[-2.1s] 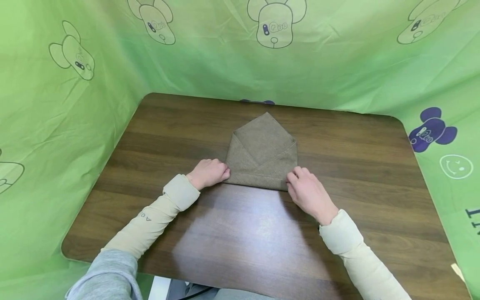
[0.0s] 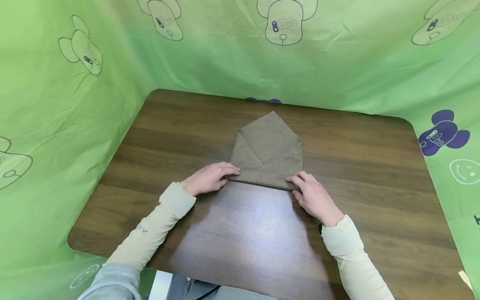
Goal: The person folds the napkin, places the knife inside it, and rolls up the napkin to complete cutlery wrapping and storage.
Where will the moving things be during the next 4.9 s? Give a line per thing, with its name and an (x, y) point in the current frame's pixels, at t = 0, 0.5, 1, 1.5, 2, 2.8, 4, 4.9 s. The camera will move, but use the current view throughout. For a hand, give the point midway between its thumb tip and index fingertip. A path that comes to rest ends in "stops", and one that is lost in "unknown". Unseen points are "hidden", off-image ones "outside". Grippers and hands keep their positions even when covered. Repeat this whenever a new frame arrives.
left hand: (237, 177) (237, 175) (237, 174) (237, 172) (236, 168) (234, 162) (234, 159) (234, 158)
right hand: (296, 187) (297, 185) (298, 185) (298, 184) (300, 181) (302, 176) (301, 169) (305, 169)

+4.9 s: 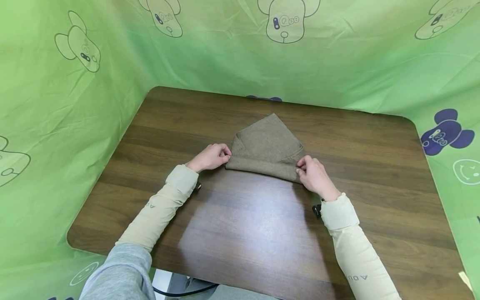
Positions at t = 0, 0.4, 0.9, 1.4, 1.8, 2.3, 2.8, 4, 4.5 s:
left hand: (234, 157) (234, 157) (234, 157) (235, 163) (238, 170) (235, 166) (234, 162) stops
right hand: (305, 168) (307, 171) (306, 173) (303, 174) (302, 180) (303, 179) (304, 177) (306, 177) (308, 176)

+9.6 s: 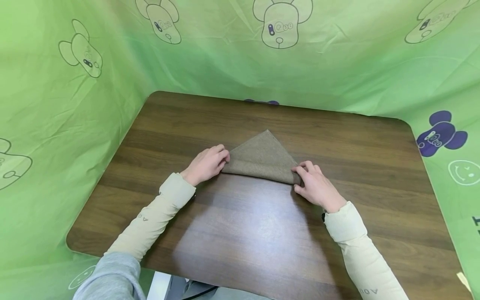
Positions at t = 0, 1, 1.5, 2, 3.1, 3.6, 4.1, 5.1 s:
left hand: (231, 162) (233, 170) (233, 168) (233, 166) (233, 161) (233, 157) (233, 153) (232, 150)
right hand: (300, 178) (298, 179) (301, 178) (301, 176) (301, 170) (302, 167) (302, 165) (303, 161)

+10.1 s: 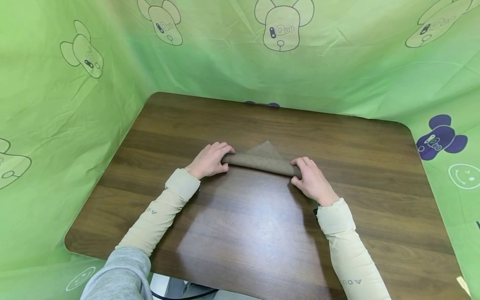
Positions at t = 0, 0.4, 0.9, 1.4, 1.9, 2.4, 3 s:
right hand: (300, 171) (301, 169) (302, 166) (302, 164) stops

